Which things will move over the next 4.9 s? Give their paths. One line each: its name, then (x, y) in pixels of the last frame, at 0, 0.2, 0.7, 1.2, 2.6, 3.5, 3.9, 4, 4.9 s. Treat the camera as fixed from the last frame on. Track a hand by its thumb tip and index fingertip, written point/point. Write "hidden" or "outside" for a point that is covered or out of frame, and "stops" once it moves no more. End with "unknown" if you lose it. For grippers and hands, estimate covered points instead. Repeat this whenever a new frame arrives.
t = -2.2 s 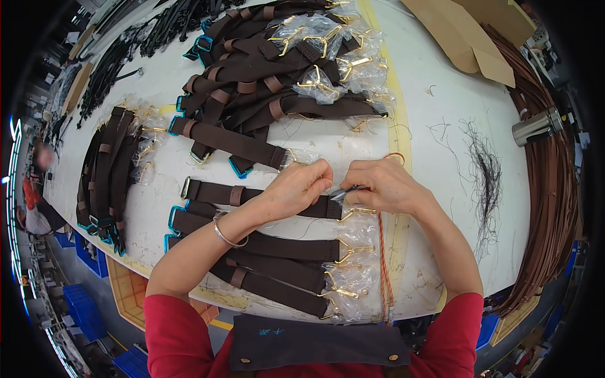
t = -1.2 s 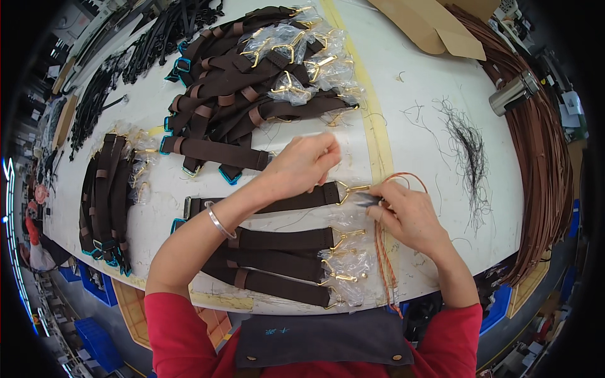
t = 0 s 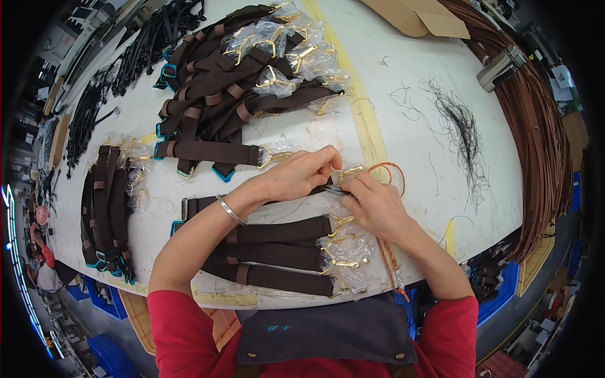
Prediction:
thread snips with orange cord: (340, 192) (338, 193) (342, 192) (334, 192) (354, 177) (336, 164) (328, 169) (326, 171) (321, 172)
brown strap with gold hook and metal buckle: (263, 198) (263, 198) (260, 196) (260, 195) (263, 193) (253, 189) stops
left hand: (324, 179)/(334, 167) (325, 180)/(336, 167) (314, 194)/(310, 185) (313, 189)/(309, 187) (260, 180)/(259, 177) (305, 174)/(309, 171) (303, 179)/(310, 172) (302, 178)/(309, 172) (299, 183)/(304, 176)
right hand: (345, 202)/(349, 191) (345, 202)/(349, 193) (346, 200)/(349, 189) (340, 202)/(340, 190) (347, 183)/(356, 169) (342, 170)/(342, 161) (335, 173)/(332, 166) stops

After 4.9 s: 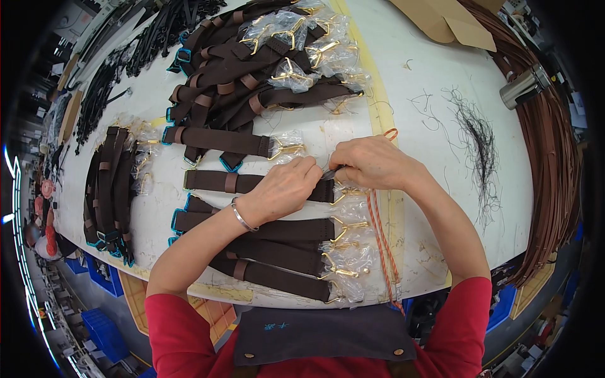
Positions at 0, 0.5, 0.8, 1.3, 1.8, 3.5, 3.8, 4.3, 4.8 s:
thread snips with orange cord: (332, 173) (330, 176) (354, 192) (364, 202) (360, 188) (364, 171) (363, 169) (373, 171) (354, 189)
brown strap with gold hook and metal buckle: (258, 185) (258, 185) (260, 187) (267, 183) (273, 171) (271, 167) (271, 170) stops
left hand: (308, 182)/(313, 175) (308, 180)/(315, 176) (303, 201)/(306, 178) (324, 197)/(330, 179) (332, 173)/(327, 167) (322, 167)/(322, 156) (323, 168)/(324, 161) (326, 175)/(324, 170) (338, 175)/(332, 173)
right hand: (342, 175)/(339, 169) (340, 179)/(340, 172) (361, 194)/(365, 186) (364, 212)/(368, 195) (358, 198)/(370, 187) (348, 182)/(355, 170) (362, 176)/(365, 159) (368, 184)/(378, 170) (362, 201)/(368, 195)

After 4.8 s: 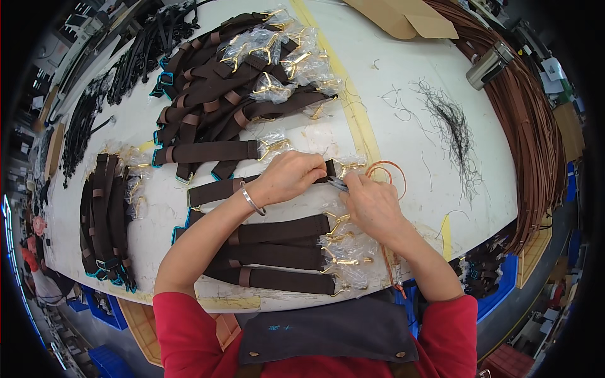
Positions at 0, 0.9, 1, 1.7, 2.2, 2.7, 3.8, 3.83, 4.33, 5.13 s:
right hand: (350, 195)/(355, 189) (350, 189)/(353, 181) (351, 189)/(355, 181) (354, 186)/(352, 181) (349, 190)/(354, 183) (347, 188)/(352, 181) (347, 187)/(348, 177) (347, 187)/(348, 177) (355, 197)/(357, 185) (355, 190)/(352, 182)

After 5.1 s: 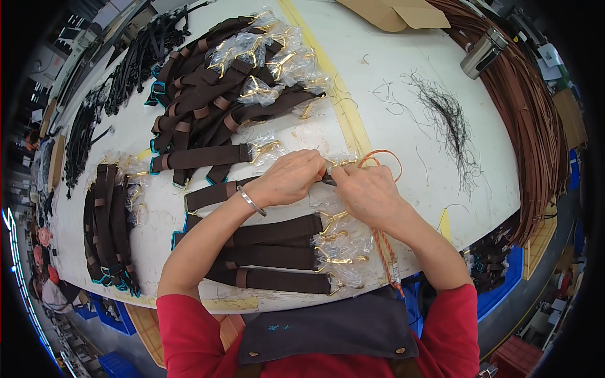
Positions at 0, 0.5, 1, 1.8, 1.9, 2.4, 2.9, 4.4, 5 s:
thread snips with orange cord: (331, 181) (333, 180) (334, 181) (333, 181) (333, 181) (331, 179) (329, 179) (383, 195) (317, 172)
brown strap with gold hook and metal buckle: (257, 184) (257, 183) (257, 184) (255, 185) (255, 184) (256, 183) (256, 183) (254, 200) (253, 229)
left hand: (316, 177)/(316, 174) (318, 176)/(315, 172) (317, 174)/(313, 171) (316, 176)/(316, 172) (315, 177)/(315, 173) (309, 177)/(315, 174) (315, 174)/(316, 173) (194, 193)/(193, 175) (260, 276)/(264, 239)
right hand: (347, 188)/(345, 180) (347, 187)/(342, 175) (342, 189)/(346, 181) (342, 189)/(346, 179) (342, 189)/(346, 179) (346, 185)/(343, 177) (347, 185)/(339, 176) (356, 202)/(359, 202) (319, 177)/(310, 155)

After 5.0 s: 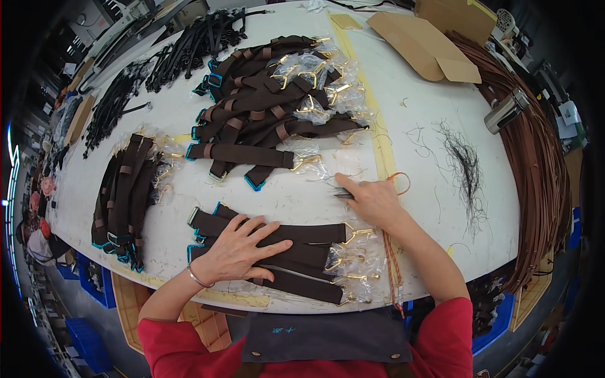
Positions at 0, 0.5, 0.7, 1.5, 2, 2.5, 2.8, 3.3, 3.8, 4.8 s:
thread snips with orange cord: (346, 194) (380, 170) (317, 189) (373, 196) (380, 178) (356, 186) (354, 188) (352, 188) (347, 188) (365, 208)
brown strap with gold hook and blue buckle: (243, 154) (240, 157) (242, 160) (282, 196) (278, 194) (279, 195) (280, 195) (279, 196) (280, 196) (288, 191)
left hand: (276, 277)/(289, 244) (249, 159)/(250, 153) (250, 158)/(255, 152) (322, 195)/(322, 185) (334, 194)/(333, 188) (334, 187)/(335, 186) (335, 187)/(336, 186) (334, 183)/(333, 183) (335, 178)/(332, 181) (344, 193)/(345, 187)
right hand: (346, 199)/(343, 177) (376, 175)/(378, 166) (302, 198)/(309, 159) (373, 202)/(366, 187) (375, 187)/(378, 177) (360, 195)/(355, 183) (357, 195)/(354, 187) (357, 196)/(354, 186) (352, 194)/(352, 188) (365, 214)/(374, 203)

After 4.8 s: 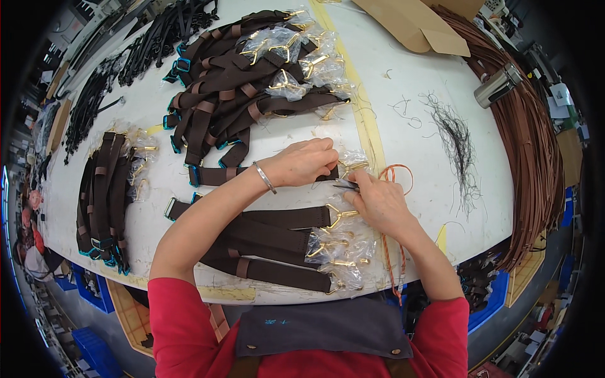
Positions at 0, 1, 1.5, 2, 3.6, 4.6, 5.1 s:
thread snips with orange cord: (350, 187) (345, 183) (343, 183) (339, 183) (361, 161) (341, 162) (339, 163)
left hand: (326, 173)/(326, 166) (332, 171)/(340, 160) (337, 165)/(335, 155) (322, 176)/(319, 172) (282, 163)/(278, 158) (313, 167)/(312, 165) (312, 174)/(311, 170)
right hand: (350, 194)/(359, 182) (347, 190)/(355, 182) (346, 191)/(354, 182) (343, 191)/(350, 181) (357, 166)/(360, 163) (342, 171)/(347, 163) (343, 169)/(347, 162)

